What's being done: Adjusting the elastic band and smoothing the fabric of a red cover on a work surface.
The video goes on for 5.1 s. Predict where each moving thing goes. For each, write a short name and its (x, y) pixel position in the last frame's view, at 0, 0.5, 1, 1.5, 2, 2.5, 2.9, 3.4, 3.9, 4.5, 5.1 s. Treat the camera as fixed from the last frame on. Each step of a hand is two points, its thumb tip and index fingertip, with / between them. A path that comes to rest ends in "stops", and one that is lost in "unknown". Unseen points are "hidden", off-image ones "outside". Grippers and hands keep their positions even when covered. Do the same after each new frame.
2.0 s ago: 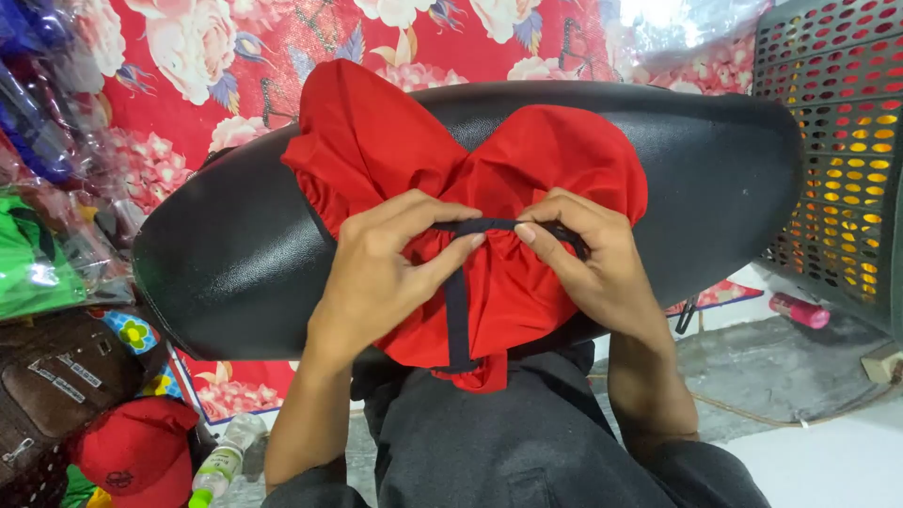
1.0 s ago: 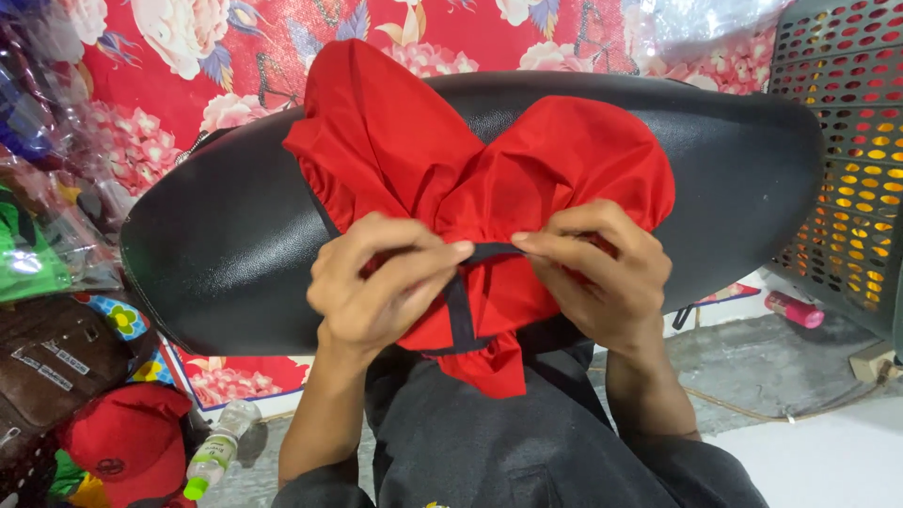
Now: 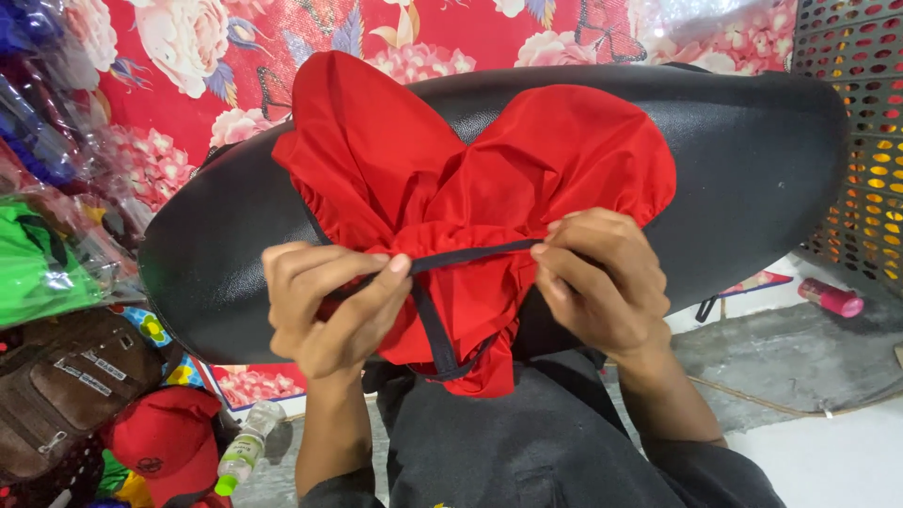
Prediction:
red fabric cover with black elastic trim: (470, 212) (471, 217) (467, 218) (460, 218) (464, 219) (462, 227) (466, 223) (458, 225) (447, 230) (440, 228) (451, 233)
left hand: (404, 249)/(411, 274) (350, 278)/(357, 290) (418, 295)/(406, 270) (354, 243)/(362, 260) (386, 250)/(392, 240) (339, 269)/(326, 209) (434, 238)/(448, 252) (377, 280)/(386, 286) (424, 271)/(439, 243) (412, 258)/(420, 248) (338, 258)/(368, 231)
right hand: (541, 246)/(536, 253) (608, 235)/(603, 250) (556, 256)/(557, 228) (583, 221)/(574, 246) (568, 254)/(542, 249) (577, 247)/(577, 255) (625, 253)/(604, 249) (634, 234)/(637, 250) (574, 264)/(563, 243) (593, 236)/(583, 241) (642, 239)/(647, 248)

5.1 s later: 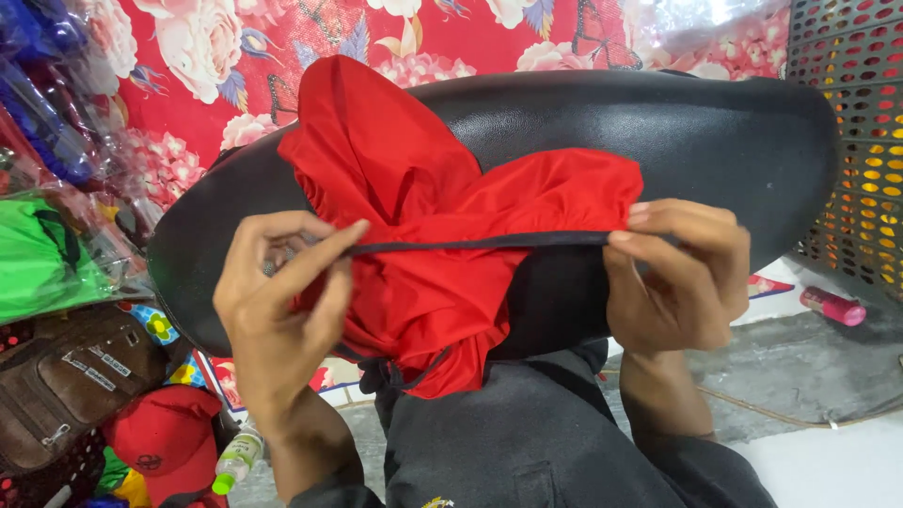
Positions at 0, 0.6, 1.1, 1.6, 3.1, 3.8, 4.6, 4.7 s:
red fabric cover with black elastic trim: (437, 223) (463, 245) (457, 234) (453, 225) (448, 222) (435, 222) (456, 202) (449, 197)
left hand: (331, 248)/(359, 221) (288, 282)/(288, 285) (326, 266)/(318, 281) (295, 249)/(293, 263) (394, 261)/(395, 255) (470, 268)/(450, 253) (357, 252)/(347, 277) (334, 245)/(328, 272)
right hand: (617, 229)/(623, 238) (678, 226)/(645, 231) (644, 243)/(643, 252) (672, 214)/(668, 236) (573, 222)/(575, 217) (554, 254)/(564, 276) (623, 197)/(618, 237) (628, 187)/(618, 224)

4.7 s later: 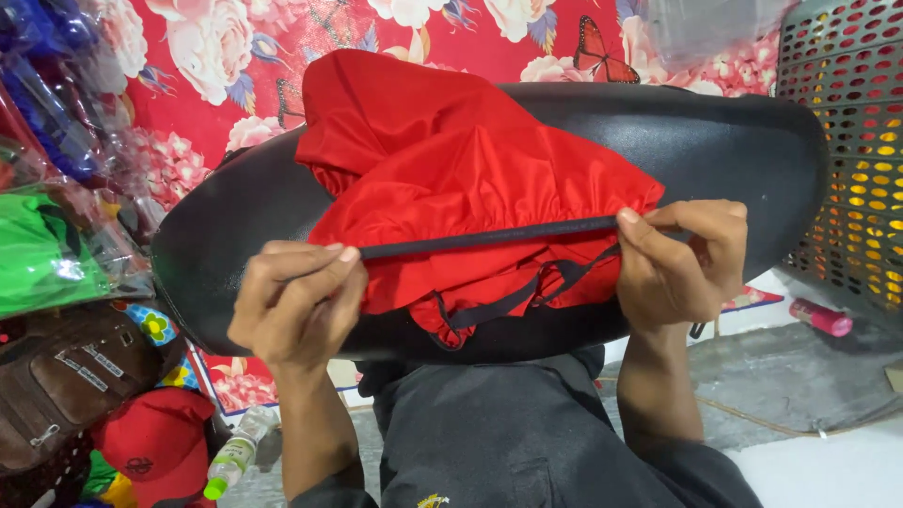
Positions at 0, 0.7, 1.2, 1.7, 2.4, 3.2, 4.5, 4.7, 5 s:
red fabric cover with black elastic trim: (466, 195) (470, 191) (468, 189) (454, 185) (462, 194) (448, 190) (442, 189) (474, 169) (500, 173)
left hand: (351, 239)/(346, 263) (403, 233)/(401, 235) (318, 227)/(325, 244) (399, 262)/(402, 244) (376, 222)/(379, 227) (316, 250)/(341, 231) (357, 205)/(349, 227) (389, 245)/(374, 267) (359, 296)/(325, 291)
right hand: (638, 190)/(629, 224) (625, 211)/(635, 225) (645, 209)/(637, 233) (557, 261)/(557, 230) (608, 185)/(595, 210) (568, 224)/(562, 246) (562, 263)/(552, 268) (634, 229)/(628, 244) (702, 217)/(687, 246)

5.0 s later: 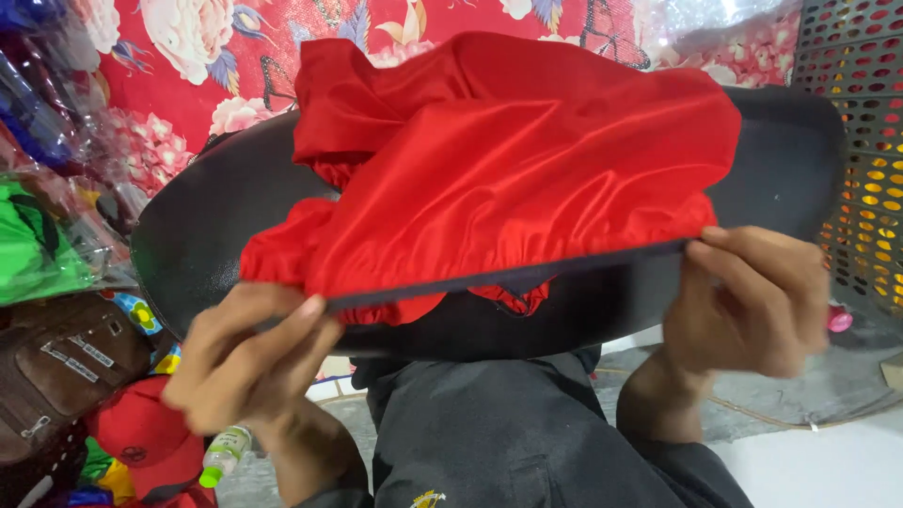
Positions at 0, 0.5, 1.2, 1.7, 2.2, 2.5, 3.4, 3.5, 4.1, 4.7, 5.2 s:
red fabric cover with black elastic trim: (501, 176) (573, 203) (557, 209) (575, 203) (565, 207) (569, 205) (577, 206) (584, 200) (557, 211) (556, 209) (582, 236)
left hand: (347, 308)/(310, 305) (398, 251)/(388, 264) (301, 211)/(312, 246) (410, 243)/(413, 242) (389, 223)/(402, 241) (408, 220)/(418, 236) (422, 236)/(421, 236) (423, 250)/(422, 248) (541, 296)/(500, 266) (481, 253)/(484, 278) (428, 268)/(416, 302)
right hand: (718, 225)/(700, 257) (665, 229)/(675, 236) (670, 217)/(664, 245) (628, 246)/(611, 238) (627, 226)/(618, 248) (604, 267)/(600, 222) (607, 254)/(597, 238) (610, 275)/(605, 250) (626, 298)/(609, 298) (680, 239)/(672, 257) (783, 298)/(777, 322)

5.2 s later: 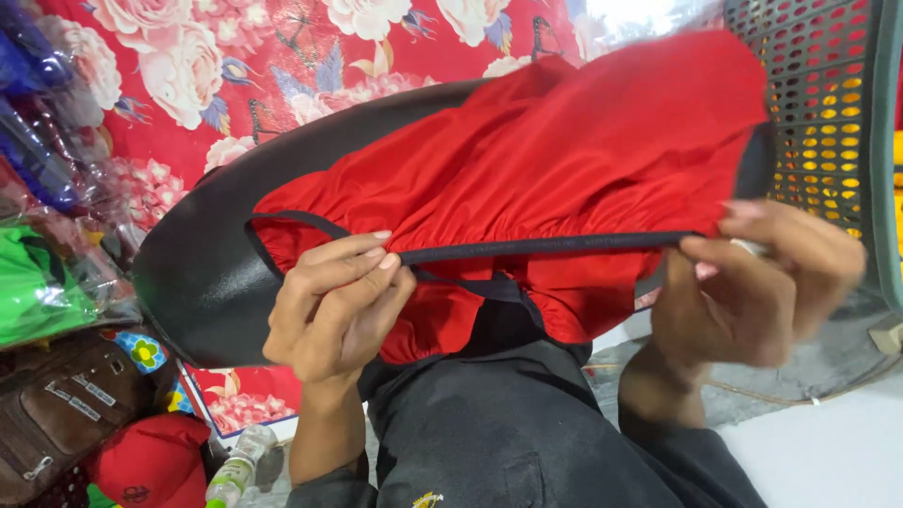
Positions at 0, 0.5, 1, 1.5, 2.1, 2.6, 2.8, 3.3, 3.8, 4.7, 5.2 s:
red fabric cover with black elastic trim: (522, 190) (489, 217) (493, 220) (502, 220) (500, 220) (503, 220) (508, 221) (537, 221) (536, 229) (531, 219) (517, 218)
pink-handled scissors: hidden hidden hidden hidden hidden hidden hidden hidden hidden (819, 359) (648, 287)
left hand: (398, 239)/(386, 264) (432, 241)/(421, 249) (416, 231)/(418, 250) (480, 254)/(472, 228) (483, 247)/(477, 235) (501, 237)/(494, 228) (516, 238)/(505, 231) (546, 220)/(532, 216) (526, 222)/(508, 203) (541, 213)/(528, 199) (546, 220)/(533, 202)
right hand: (699, 224)/(694, 242) (601, 292)/(616, 300) (476, 268)/(473, 231) (486, 252)/(486, 247) (505, 233)/(493, 231) (520, 241)/(509, 237) (526, 249)/(523, 239) (777, 259)/(791, 262) (683, 287)/(683, 282) (797, 404)/(811, 387) (629, 355)/(652, 315)

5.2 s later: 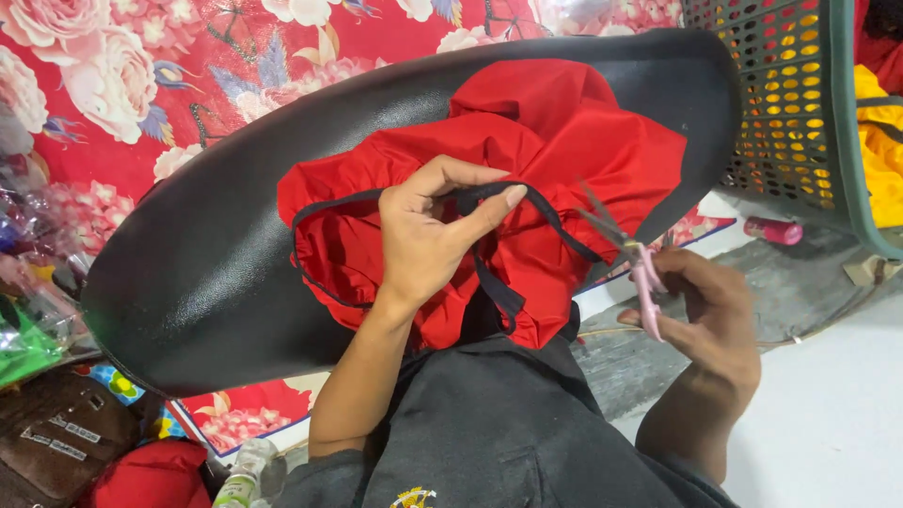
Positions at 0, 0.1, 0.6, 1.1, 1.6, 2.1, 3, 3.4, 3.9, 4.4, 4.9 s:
pink-handled scissors: (631, 251) (621, 247) (608, 255) (594, 254) (624, 265) (711, 180) (689, 103) (655, 128) (586, 162) (585, 165) (628, 246)
left hand: (517, 196)/(502, 178) (517, 199)/(503, 179) (517, 202)/(505, 183) (511, 192)/(500, 171) (515, 197)/(501, 177) (525, 207)/(510, 190) (517, 206)/(506, 193) (516, 201)/(506, 181) (514, 196)/(510, 189) (507, 180)/(506, 181) (501, 183)/(503, 180)
right hand: (619, 322)/(638, 279) (607, 316)/(631, 279) (602, 320)/(618, 281) (588, 321)/(604, 282) (619, 329)/(635, 288) (635, 235)/(660, 225) (584, 152)/(619, 152) (555, 185)/(595, 173) (521, 216)/(570, 204) (523, 226)/(569, 203) (626, 324)/(643, 277)

